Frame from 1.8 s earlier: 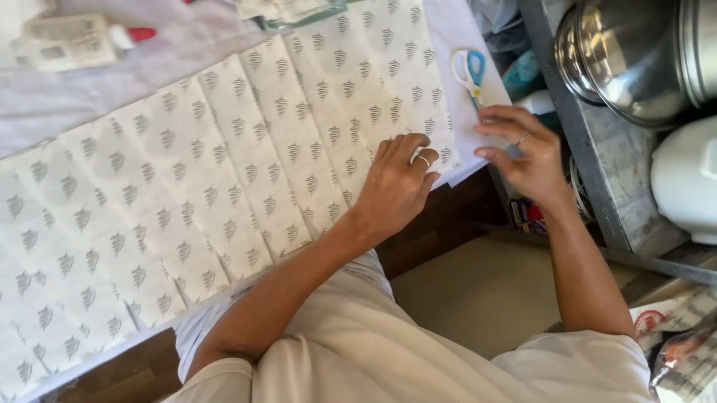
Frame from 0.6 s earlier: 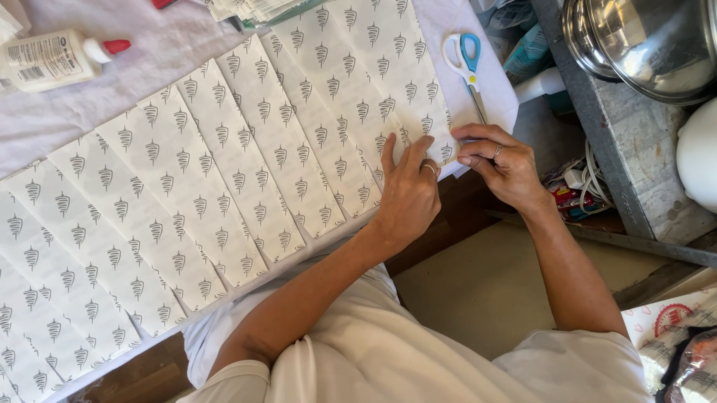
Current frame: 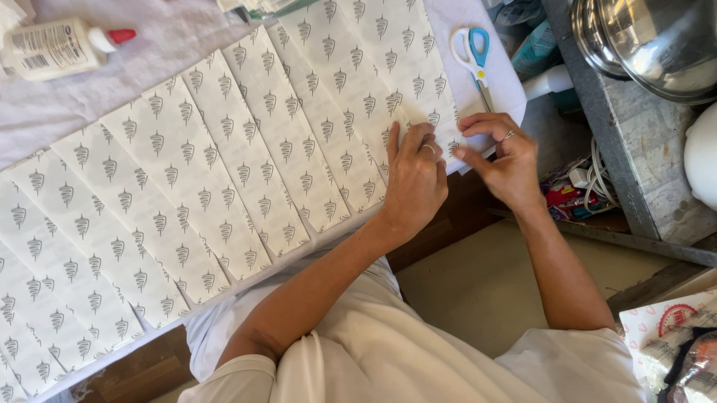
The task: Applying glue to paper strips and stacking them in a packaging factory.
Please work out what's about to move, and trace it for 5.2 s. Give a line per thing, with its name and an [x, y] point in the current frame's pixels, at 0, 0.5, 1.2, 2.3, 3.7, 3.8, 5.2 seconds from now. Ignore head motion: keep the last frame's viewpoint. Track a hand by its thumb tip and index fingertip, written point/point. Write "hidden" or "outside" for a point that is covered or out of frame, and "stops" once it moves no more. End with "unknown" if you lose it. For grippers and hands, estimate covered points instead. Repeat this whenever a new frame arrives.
patterned white paper strip: [372, 78] [372, 78] [372, 78] [373, 90] [374, 94] stops
left hand: [438, 159]/[438, 155] [446, 155]/[435, 139] [430, 184]/[436, 169] [398, 186]/[394, 186] [393, 190]/[397, 183] [396, 196]/[401, 181] [358, 208]/[354, 200]
right hand: [449, 148]/[463, 135] [456, 145]/[463, 136] [448, 153]/[446, 143] [413, 178]/[421, 177] [416, 167]/[407, 161] [422, 163]/[406, 160] [361, 201]/[369, 190]

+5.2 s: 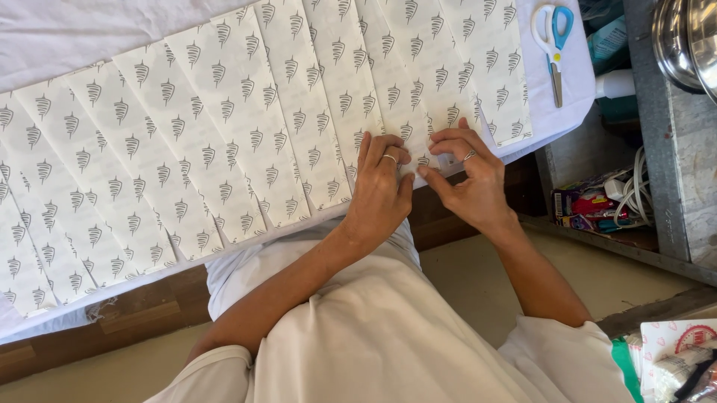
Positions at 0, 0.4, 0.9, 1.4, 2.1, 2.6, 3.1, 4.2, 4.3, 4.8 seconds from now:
patterned white paper strip: [406, 78] [399, 78] [402, 74] [405, 76] [414, 64] stops
left hand: [409, 173]/[407, 164] [400, 173]/[407, 164] [400, 175]/[407, 165] [377, 187]/[380, 170] [371, 200]/[367, 199] [370, 192]/[363, 198] [366, 193]/[363, 184] [357, 196]/[363, 186] [342, 204]/[344, 191] [324, 214]/[319, 203]
right hand: [417, 165]/[429, 154] [429, 157]/[432, 154] [421, 163]/[430, 155] [417, 173]/[403, 158] [398, 193]/[394, 186] [391, 184]/[396, 186] [378, 184]/[387, 175] [399, 176]/[384, 171] [382, 185]/[365, 177] [343, 209]/[336, 196]

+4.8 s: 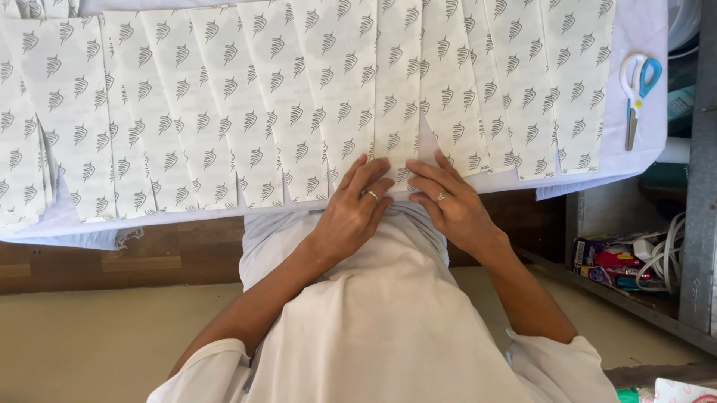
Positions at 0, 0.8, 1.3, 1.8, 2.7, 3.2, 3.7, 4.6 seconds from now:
patterned white paper strip: [398, 90] [406, 95] [406, 94] [405, 92] [433, 86] stops
patterned white paper strip: [342, 90] [342, 90] [342, 90] [342, 90] [381, 85] [374, 93] [370, 94] [368, 98]
left hand: [391, 194]/[390, 182] [395, 188]/[390, 191] [385, 187]/[392, 182] [391, 190]/[393, 184] [407, 204]/[402, 165] [371, 199]/[370, 195] [374, 196]/[369, 193] [367, 191]/[366, 188]
right hand: [410, 193]/[408, 179] [418, 183]/[425, 188] [420, 179]/[423, 179] [423, 177]/[422, 175] [427, 183]/[416, 167] [394, 198]/[394, 187] [396, 192]/[397, 192] [383, 183]/[391, 177]

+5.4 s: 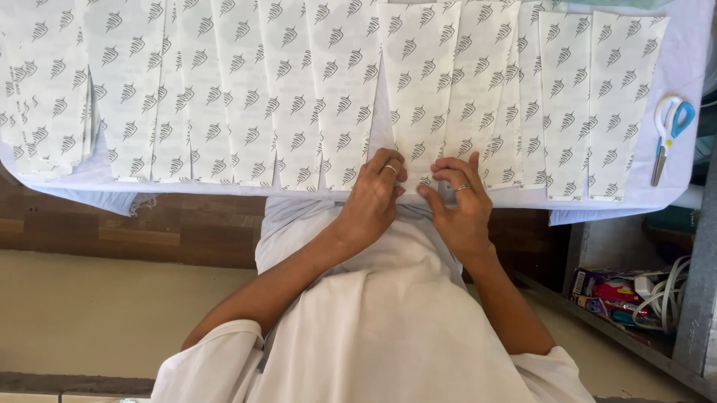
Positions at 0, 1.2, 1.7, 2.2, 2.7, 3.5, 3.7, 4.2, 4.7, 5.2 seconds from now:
patterned white paper strip: [345, 92] [344, 91] [352, 95] [352, 97] [352, 97] [340, 97] [356, 91] [376, 103] stops
patterned white paper strip: [292, 92] [292, 92] [292, 92] [292, 92] [292, 92] [296, 90] [319, 87] [346, 87] [346, 93] [347, 96]
left hand: [399, 185]/[403, 182] [335, 193]/[333, 185] [343, 191]/[341, 190] [344, 186]/[340, 189] [350, 181]/[344, 173] [326, 174]/[310, 144] [356, 181]/[332, 141] [340, 195]/[337, 172] [332, 196]/[332, 192] [334, 185]/[325, 190]
right hand: [422, 182]/[433, 178] [355, 194]/[356, 181] [368, 191]/[372, 190] [366, 184]/[373, 185] [369, 182]/[370, 176] [367, 187]/[360, 174] [370, 186]/[365, 165] [352, 192]/[352, 173] [351, 199]/[355, 193] [350, 186]/[359, 191]

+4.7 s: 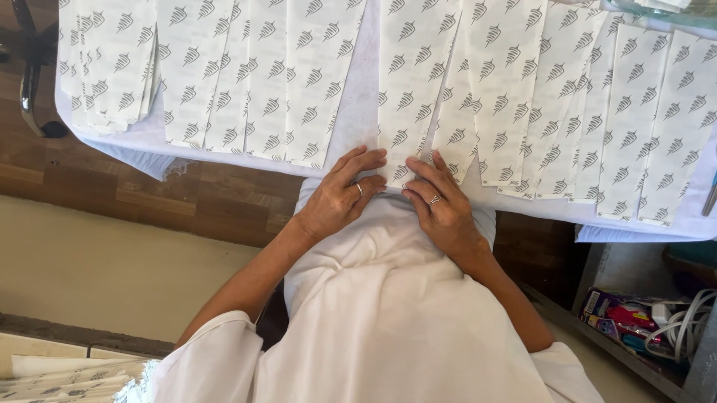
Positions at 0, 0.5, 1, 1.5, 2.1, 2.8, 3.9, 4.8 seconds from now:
patterned white paper strip: [411, 83] [411, 86] [411, 86] [405, 85] [433, 86] [419, 82] stops
patterned white paper strip: [318, 72] [318, 72] [318, 72] [318, 72] [380, 70] [383, 83] stops
left hand: [384, 184]/[383, 181] [385, 174]/[376, 178] [374, 171]/[376, 162] [375, 168]/[376, 163] [413, 183]/[406, 140] [357, 182]/[360, 179] [355, 169]/[352, 168] [349, 165]/[355, 153]
right hand: [401, 190]/[407, 184] [403, 177]/[411, 184] [408, 174]/[411, 171] [407, 177]/[409, 171] [441, 172]/[443, 153] [382, 187]/[386, 181] [381, 170]/[387, 168] [386, 175]/[386, 169]

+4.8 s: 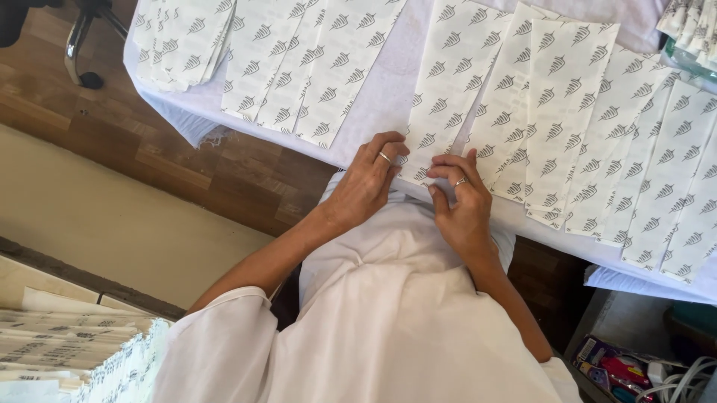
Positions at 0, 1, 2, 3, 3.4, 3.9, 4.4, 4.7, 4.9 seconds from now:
patterned white paper strip: [450, 92] [493, 92] stops
patterned white paper strip: [347, 63] [439, 83] [437, 81] [436, 83] [433, 82] [469, 89] stops
patterned white paper strip: [298, 58] [298, 58] [298, 58] [298, 58] [304, 42] [423, 77] [424, 83] stops
left hand: [394, 166]/[404, 155] [397, 181]/[404, 164] [396, 171]/[390, 164] [390, 163]/[393, 158] [354, 121]/[329, 89] [407, 186]/[414, 137] [384, 179]/[388, 178] stops
right hand: [428, 182]/[431, 176] [408, 188]/[415, 172] [412, 179]/[424, 177] [411, 174]/[423, 168] [410, 178]/[410, 156] [433, 180]/[436, 162] [404, 187]/[410, 180] stops

